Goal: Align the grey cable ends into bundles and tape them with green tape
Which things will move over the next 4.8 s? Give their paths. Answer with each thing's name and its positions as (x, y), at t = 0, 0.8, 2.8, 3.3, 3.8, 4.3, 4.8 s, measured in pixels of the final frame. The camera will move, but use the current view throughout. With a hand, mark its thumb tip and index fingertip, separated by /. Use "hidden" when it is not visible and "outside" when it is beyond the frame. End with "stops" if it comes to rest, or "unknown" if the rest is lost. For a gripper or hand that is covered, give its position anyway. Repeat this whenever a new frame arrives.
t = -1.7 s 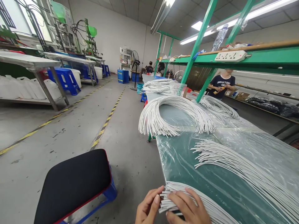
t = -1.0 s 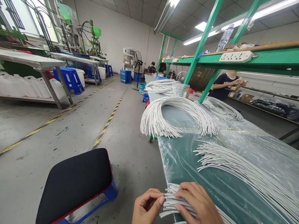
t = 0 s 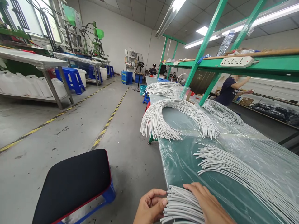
grey cable bundle: (189, 207) (188, 198) hidden (280, 208) outside (298, 213) (296, 215)
left hand: (166, 198)/(165, 195) (169, 181)/(171, 181) unknown
right hand: (204, 216)/(183, 187) (197, 206)/(191, 201) unknown

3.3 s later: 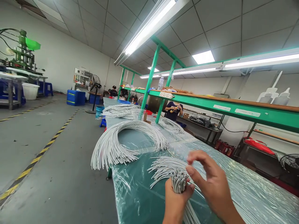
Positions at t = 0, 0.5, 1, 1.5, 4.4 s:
left hand: (194, 184)/(187, 182) (189, 179)/(186, 179) (191, 180)/(187, 179) (194, 183)/(188, 185) unknown
right hand: (186, 170)/(186, 167) (186, 189)/(189, 193) (191, 188)/(189, 184) (190, 186)/(193, 187) (191, 190)/(180, 171)

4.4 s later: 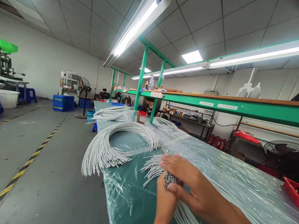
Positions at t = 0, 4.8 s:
right hand: (172, 182)/(164, 166) outside/(219, 223)

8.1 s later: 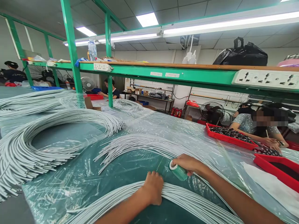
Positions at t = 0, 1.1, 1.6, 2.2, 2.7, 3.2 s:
grey cable bundle: (156, 189) (163, 186) (164, 184) (168, 184) (170, 182) (170, 181)
green tape roll: (178, 170) (178, 177) (168, 200) (171, 209) (169, 201) (172, 171)
left hand: (157, 201)/(161, 184) (156, 191)/(165, 184) (162, 190)/(170, 184) (160, 192)/(168, 183) (160, 186)/(171, 178) (161, 186)/(170, 185)
right hand: (172, 164)/(177, 166) (169, 172)/(177, 173) (168, 194)/(173, 198) (180, 183)/(183, 193) (174, 198)/(181, 202) (171, 174)/(170, 175)

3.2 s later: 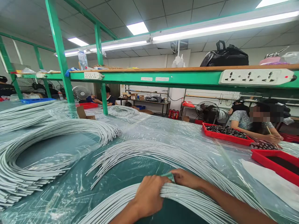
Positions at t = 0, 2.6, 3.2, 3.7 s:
green tape roll: (170, 179) (170, 222) (171, 212) hidden
left hand: (158, 196)/(168, 194) (159, 202)/(167, 182) (160, 197)/(169, 189) (158, 198)/(170, 186)
right hand: (168, 181)/(169, 183) (172, 213)/(166, 210) (183, 192)/(182, 190) (166, 172)/(167, 175)

